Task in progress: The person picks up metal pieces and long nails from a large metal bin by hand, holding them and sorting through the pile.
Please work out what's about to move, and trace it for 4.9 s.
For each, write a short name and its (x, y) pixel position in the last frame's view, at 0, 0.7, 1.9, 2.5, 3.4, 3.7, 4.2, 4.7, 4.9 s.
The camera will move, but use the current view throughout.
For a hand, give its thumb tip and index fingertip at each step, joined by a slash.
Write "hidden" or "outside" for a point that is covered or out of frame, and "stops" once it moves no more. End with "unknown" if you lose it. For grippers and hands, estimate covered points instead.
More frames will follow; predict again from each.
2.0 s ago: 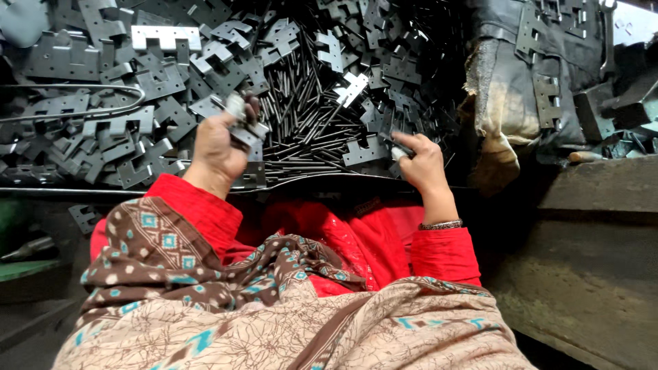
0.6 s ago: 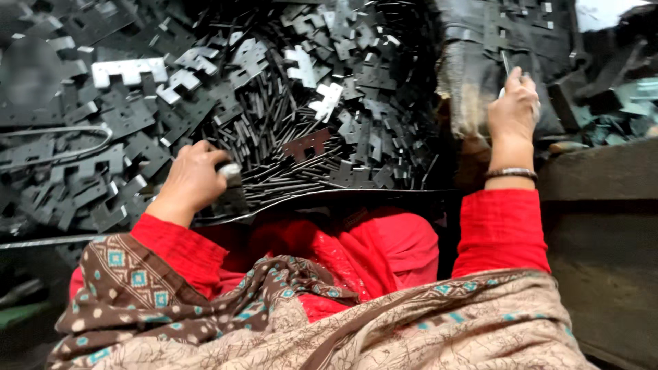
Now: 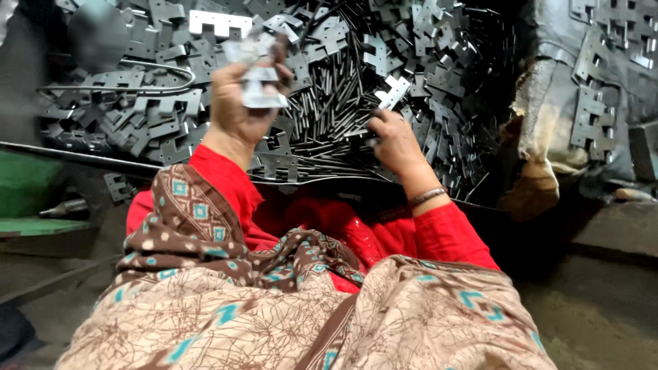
notched steel hinge leaf: (259, 77) hidden (339, 167) (497, 92) (587, 100) (587, 100) hidden hidden hidden
dark steel hinge leaf: (360, 138) (383, 129) (341, 173) (502, 100) (594, 107) (594, 107) hidden hidden hidden
notched steel hinge leaf: hidden hidden hidden hidden hidden (286, 68) (318, 129) (305, 114) (302, 148)
dark steel hinge leaf: hidden hidden hidden hidden hidden (427, 129) (390, 143) (404, 158) (380, 146)
left hand: (249, 56)/(263, 41) (325, 134)/(325, 135) (334, 142)/(357, 147) (246, 125)/(232, 104) (272, 118)/(272, 107) (261, 88)/(254, 70) (311, 125)/(314, 120) (305, 123)/(310, 117) (300, 124)/(313, 120)
right hand: (371, 143)/(369, 125) (398, 144)/(404, 133) (354, 191)/(337, 161) (497, 130)/(510, 100) (439, 146)/(446, 131) (450, 141)/(447, 125) (403, 160)/(401, 139) (407, 156)/(409, 148) (391, 153)/(385, 147)

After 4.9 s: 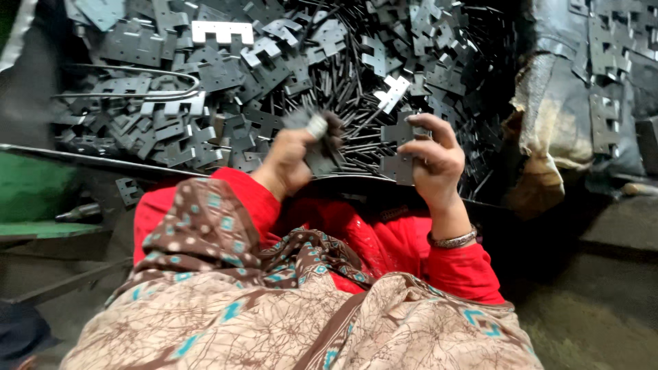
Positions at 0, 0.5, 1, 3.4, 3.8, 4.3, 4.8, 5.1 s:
notched steel hinge leaf: (321, 149) (363, 155) (638, 71) hidden hidden hidden hidden hidden
dark steel hinge leaf: (399, 149) (372, 172) (641, 77) hidden hidden hidden hidden hidden
two-leaf steel hinge: hidden hidden hidden (381, 131) outside (641, 93) stops
notched steel hinge leaf: hidden hidden hidden hidden (313, 162) (309, 106) (382, 126) (374, 109)
dark steel hinge leaf: hidden hidden hidden hidden hidden hidden (453, 144) (469, 132)
left hand: (319, 126)/(332, 121) (358, 143)/(369, 137) (285, 132)/(290, 111) (362, 162)/(374, 139) (295, 163)/(305, 149) (286, 82)/(290, 73) (367, 132)/(362, 127) (353, 116)/(356, 111)
right hand: (409, 156)/(403, 150) (375, 178)/(375, 150) (619, 107)/(647, 80) (388, 159)/(387, 127) outside (458, 154)/(462, 123) (447, 168)/(451, 142) (470, 137)/(477, 125)

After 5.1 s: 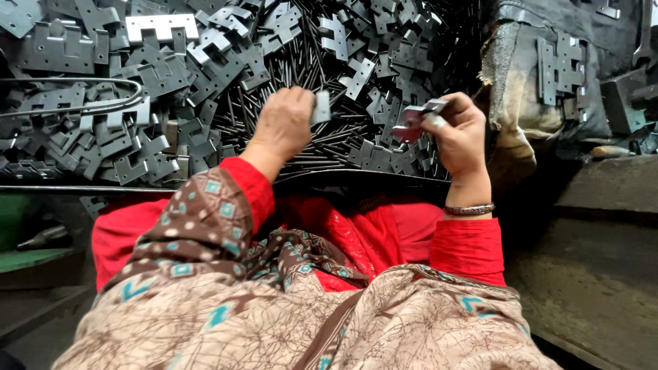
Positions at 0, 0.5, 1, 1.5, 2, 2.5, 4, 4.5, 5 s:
notched steel hinge leaf: (321, 107) (260, 119) (339, 123) (600, 32) (562, 63) (562, 63) hidden hidden hidden
dark steel hinge leaf: (416, 121) (361, 134) (348, 130) (600, 37) (568, 69) (568, 69) hidden hidden hidden
notched steel hinge leaf: hidden hidden hidden hidden hidden hidden (219, 134) (318, 162) (468, 64)
dark steel hinge leaf: hidden hidden hidden hidden hidden hidden (363, 110) (328, 174) (468, 78)
left hand: (305, 114)/(306, 109) (290, 121)/(291, 111) (328, 161)/(312, 119) (211, 146)/(212, 116) (227, 128)/(223, 108) (262, 141)/(245, 119) (185, 114)/(203, 88) (303, 138)/(323, 141) (226, 146)/(231, 123)
right hand: (421, 124)/(426, 112) (365, 142)/(370, 108) (369, 140)/(367, 108) (595, 64)/(608, 34) (391, 158)/(384, 124) (383, 162)/(377, 140) (370, 120)/(363, 108) (325, 178)/(322, 151) (474, 94)/(476, 65)

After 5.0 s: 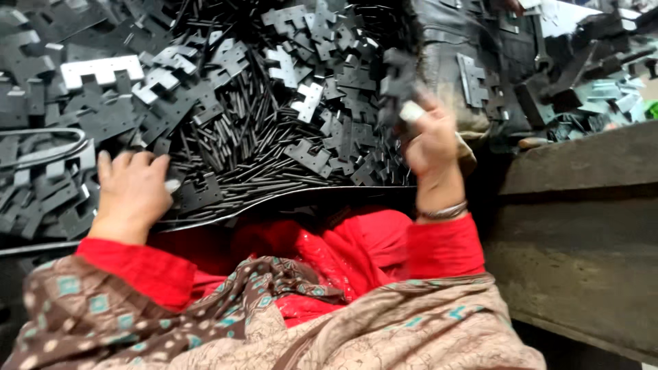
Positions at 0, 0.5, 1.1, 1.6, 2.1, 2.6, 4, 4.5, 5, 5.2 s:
notched steel hinge leaf: (397, 82) (482, 23) (480, 82) (480, 82) (480, 82) (480, 82) hidden hidden hidden hidden
dark steel hinge leaf: (399, 95) (484, 26) (487, 86) (487, 86) (487, 86) (487, 86) hidden hidden hidden hidden
notched steel hinge leaf: hidden (168, 179) (180, 136) (230, 172) (210, 176) (308, 137) (473, 77) stops
dark steel hinge leaf: hidden hidden (305, 162) (340, 155) (313, 157) (318, 141) (480, 80) stops
notched steel hinge leaf: hidden hidden hidden hidden hidden hidden hidden (221, 135) (188, 120) (238, 112)
dark steel hinge leaf: hidden hidden hidden hidden hidden hidden hidden (335, 123) (317, 143) (311, 155)
left hand: (165, 184)/(168, 159) (160, 167)/(165, 158) (198, 136)/(198, 121) (222, 178)/(224, 172) (219, 155)/(226, 140) (269, 176)/(268, 152) (226, 153)/(226, 123) (193, 143)/(178, 135) (210, 109)/(208, 94) (245, 122)/(237, 117)
right hand: (406, 109)/(404, 83) (464, 81)/(472, 53) (319, 176)/(322, 151) (338, 153)/(339, 144) (321, 161)/(324, 131) (334, 154)/(330, 123) (362, 141)/(365, 129) (329, 151)/(328, 129) (334, 143)/(324, 127) (328, 153)/(317, 140)

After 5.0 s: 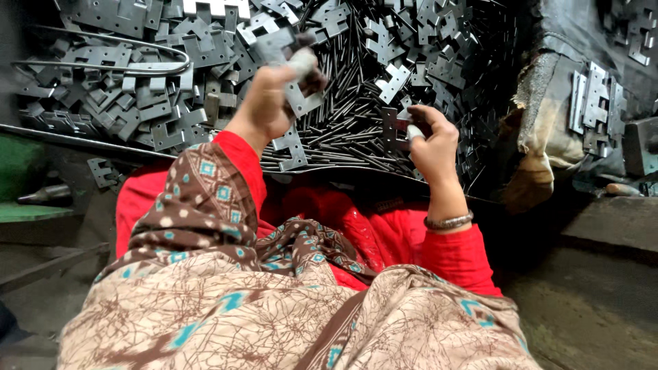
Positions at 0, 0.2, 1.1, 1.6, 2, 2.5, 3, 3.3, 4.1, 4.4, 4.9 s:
notched steel hinge leaf: (290, 72) (330, 77) (334, 122) (361, 127) (615, 55) (609, 96) (609, 96) (609, 96) hidden hidden hidden
dark steel hinge leaf: (397, 127) (387, 138) (425, 133) (368, 134) (615, 62) (617, 102) (617, 102) (617, 102) hidden hidden hidden
notched steel hinge leaf: hidden hidden hidden hidden hidden hidden hidden hidden (304, 111) (319, 89) (350, 135)
dark steel hinge leaf: hidden hidden hidden hidden hidden hidden (444, 130) (417, 121) (407, 133) (422, 131) (358, 140)
left hand: (314, 65)/(314, 51) (334, 88)/(327, 82) (349, 120)/(361, 104) (360, 134)/(371, 121) (290, 137)/(279, 116) (291, 137)/(285, 108) (316, 143)/(292, 106) (324, 135)/(317, 115) (296, 115)/(298, 106) (321, 94)/(314, 83) (345, 117)/(358, 119)
right hand: (415, 132)/(410, 113) (406, 140)/(399, 124) (426, 142)/(428, 103) (386, 151)/(387, 113) (606, 84)/(634, 49) (500, 106)/(509, 86) (432, 149)/(447, 119) (428, 140)/(428, 99) (403, 135)/(407, 115) (416, 135)/(425, 122) (363, 146)/(369, 114)

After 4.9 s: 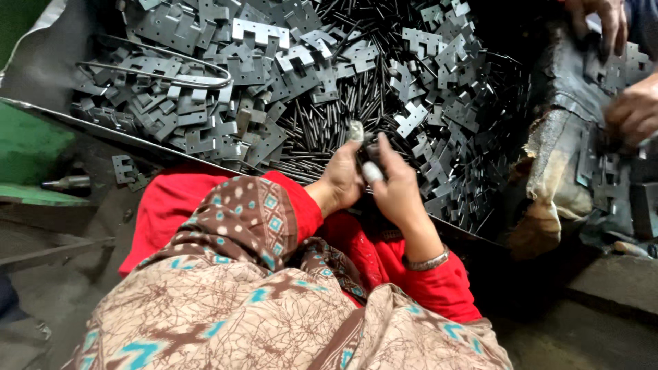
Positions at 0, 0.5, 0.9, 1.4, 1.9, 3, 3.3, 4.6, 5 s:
notched steel hinge leaf: (367, 154) (547, 127) (576, 111) (634, 68) (592, 122) (592, 122) (592, 122) hidden hidden
dark steel hinge leaf: (374, 160) (545, 137) (572, 117) (631, 74) (598, 127) (598, 127) (598, 127) hidden hidden
notched steel hinge leaf: hidden hidden hidden (298, 127) (296, 127) (263, 69) (224, 82) (218, 107) (224, 101)
shiny steel hinge leaf: hidden hidden hidden hidden hidden hidden hidden (244, 13) (226, 17)
left hand: (362, 139)/(374, 142) (287, 128)/(289, 117) (293, 137)/(301, 121) (298, 125)/(308, 112) (300, 126)/(301, 119) (257, 87)/(250, 79) (237, 93)/(234, 60) (232, 106)/(219, 80) (233, 104)/(219, 74)
right hand: (377, 167)/(386, 138) (534, 157)/(560, 131) (569, 138)/(594, 105) (606, 106)/(630, 79) (474, 119)/(480, 108) (440, 162)/(444, 148) (372, 97)/(372, 87) (263, 67)/(259, 50) (313, 53)/(325, 26)

